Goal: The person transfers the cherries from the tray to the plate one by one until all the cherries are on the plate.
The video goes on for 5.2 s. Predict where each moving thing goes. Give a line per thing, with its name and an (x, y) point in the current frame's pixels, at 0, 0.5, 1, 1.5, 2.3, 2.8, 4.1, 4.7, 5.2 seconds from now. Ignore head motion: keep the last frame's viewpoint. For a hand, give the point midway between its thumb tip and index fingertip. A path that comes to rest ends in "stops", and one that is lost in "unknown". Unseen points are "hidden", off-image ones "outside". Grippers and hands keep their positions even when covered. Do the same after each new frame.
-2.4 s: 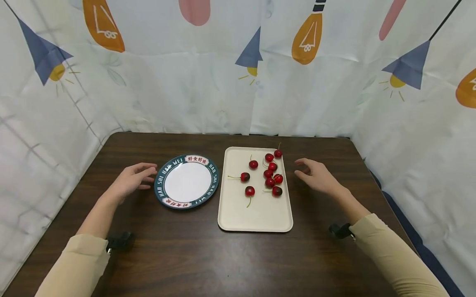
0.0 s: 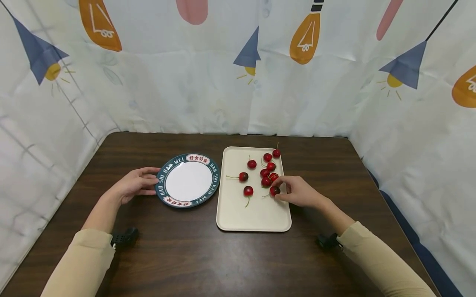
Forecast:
dark red cherry: (274, 191) (272, 177) (261, 174) (253, 171) (230, 172) (215, 176) (197, 184) stops
right hand: (267, 193) (265, 181) (253, 177) (245, 174) (222, 174) (205, 178) (211, 174) (245, 168) (264, 168)

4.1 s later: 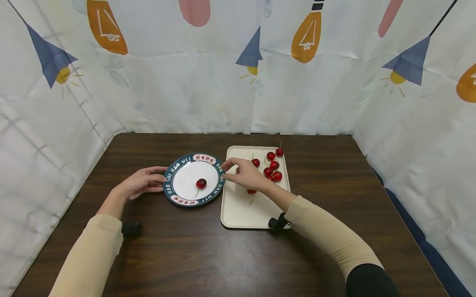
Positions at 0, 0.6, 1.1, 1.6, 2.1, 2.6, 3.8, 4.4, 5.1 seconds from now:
red cherry: (277, 176) (277, 176) (277, 176) (277, 176) (277, 176) (281, 169) (262, 152) (250, 157) (221, 172)
right hand: (215, 173) (248, 166) (267, 166) (271, 177) (269, 178) (273, 171) (253, 154) (241, 158) (211, 174)

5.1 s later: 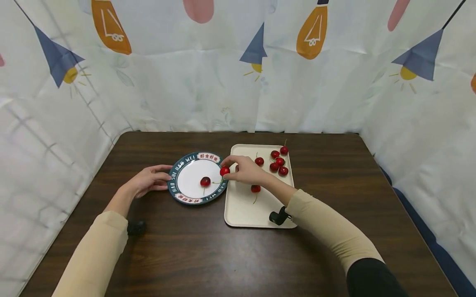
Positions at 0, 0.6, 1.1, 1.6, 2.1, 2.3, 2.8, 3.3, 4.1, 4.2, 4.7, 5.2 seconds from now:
red cherry: (225, 171) (201, 164) stops
red cherry: (283, 171) (283, 171) (283, 171) (283, 171) (283, 171) (283, 171) (279, 172) (282, 172) (281, 164) (279, 164) (264, 163) (244, 166)
right hand: (214, 172) (224, 172) (251, 170) (262, 172) (269, 173) (270, 173) (275, 169) (274, 175) (271, 166) (268, 166) (254, 165) (234, 168)

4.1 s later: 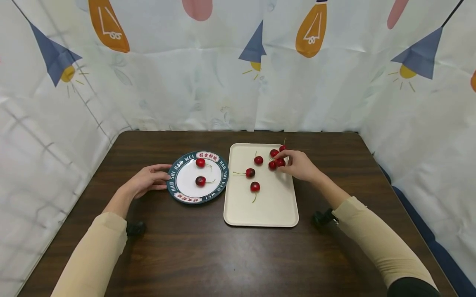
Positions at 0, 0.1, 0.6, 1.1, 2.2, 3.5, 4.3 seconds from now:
red cherry: (280, 163) (279, 162) (264, 162) (245, 165) (222, 176) (203, 184) (203, 184)
right hand: (270, 165) (268, 165) (253, 164) (234, 167) (209, 180) (237, 174) (250, 169)

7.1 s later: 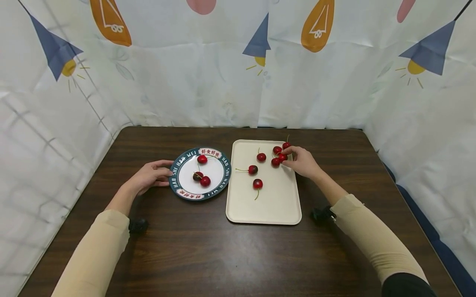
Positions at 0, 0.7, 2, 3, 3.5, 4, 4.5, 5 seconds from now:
red cherry: (283, 157) (282, 160) (266, 157) (253, 163) (239, 171) (228, 175) (215, 175) (215, 175)
right hand: (276, 158) (274, 161) (256, 159) (245, 165) (229, 174) (218, 176) (228, 171) (241, 170)

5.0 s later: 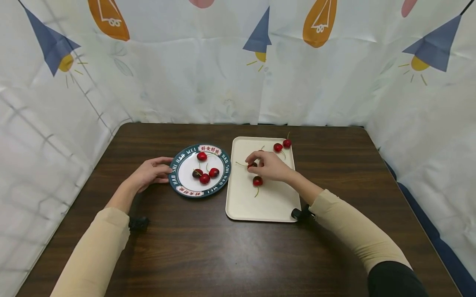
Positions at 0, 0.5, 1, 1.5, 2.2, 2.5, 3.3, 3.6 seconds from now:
right hand: (241, 167) (249, 162) (258, 160) (258, 164) (258, 172) (260, 169) (264, 154) (262, 159)

